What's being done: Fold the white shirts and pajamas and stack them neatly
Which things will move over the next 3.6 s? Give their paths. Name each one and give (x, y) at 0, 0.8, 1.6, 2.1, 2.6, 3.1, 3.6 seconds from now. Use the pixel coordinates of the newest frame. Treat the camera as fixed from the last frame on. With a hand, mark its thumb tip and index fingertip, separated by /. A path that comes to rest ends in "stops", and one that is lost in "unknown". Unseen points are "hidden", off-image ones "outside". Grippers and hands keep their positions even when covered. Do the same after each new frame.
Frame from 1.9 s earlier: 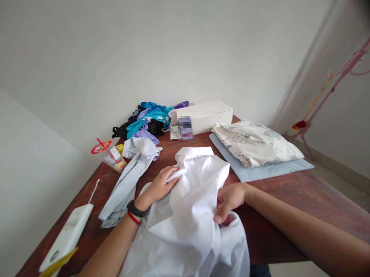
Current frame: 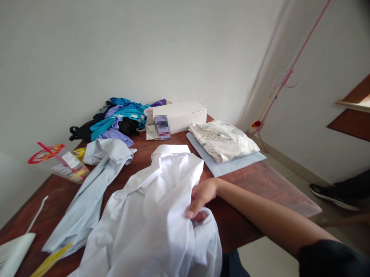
white collared shirt: (157, 219) (154, 224) (154, 223) (164, 222) (156, 229) (156, 233) (158, 235)

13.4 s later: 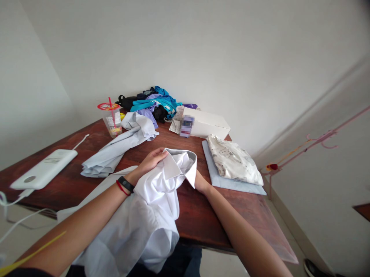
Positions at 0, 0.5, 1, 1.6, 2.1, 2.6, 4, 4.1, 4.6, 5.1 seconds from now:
white collared shirt: (145, 212) (148, 208) (162, 185) (172, 169) (171, 169) (171, 170) (167, 173) stops
right hand: (179, 175)/(178, 161) (180, 174)/(178, 164) (178, 178)/(178, 172) (176, 168)/(176, 171) (175, 167)/(171, 165) (175, 170)/(172, 166) (174, 170)/(172, 167) (175, 171)/(172, 167) stops

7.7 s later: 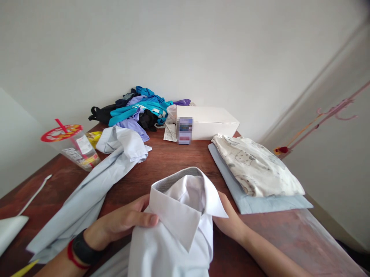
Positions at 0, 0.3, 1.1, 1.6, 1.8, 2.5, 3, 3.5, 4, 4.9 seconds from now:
white collared shirt: (175, 233) (177, 234) (183, 237) (184, 234) (184, 234) (179, 233) (166, 227) (171, 228) (171, 231) (172, 231)
left hand: (158, 221)/(174, 208) (145, 246)/(179, 224) outside/(182, 272) outside/(187, 268) outside/(184, 265) (166, 226)/(175, 219) (142, 167)/(152, 171) (153, 176)/(159, 178) (158, 183)/(162, 175) (159, 186)/(162, 176)
right hand: (195, 206)/(192, 195) (197, 201)/(194, 199) (198, 201)/(199, 205) (198, 202)/(198, 203) (197, 202)/(196, 200) (198, 197)/(191, 190) (213, 184)/(205, 186) (206, 216)/(194, 177) (196, 221)/(187, 189) (195, 222)/(186, 190)

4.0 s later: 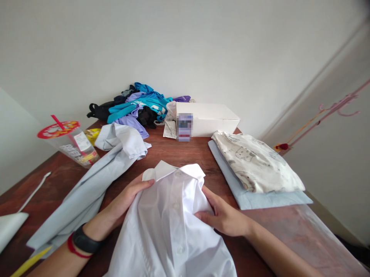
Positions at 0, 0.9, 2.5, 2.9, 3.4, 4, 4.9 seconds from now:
white collared shirt: (171, 227) (171, 227) hidden outside outside outside (197, 253)

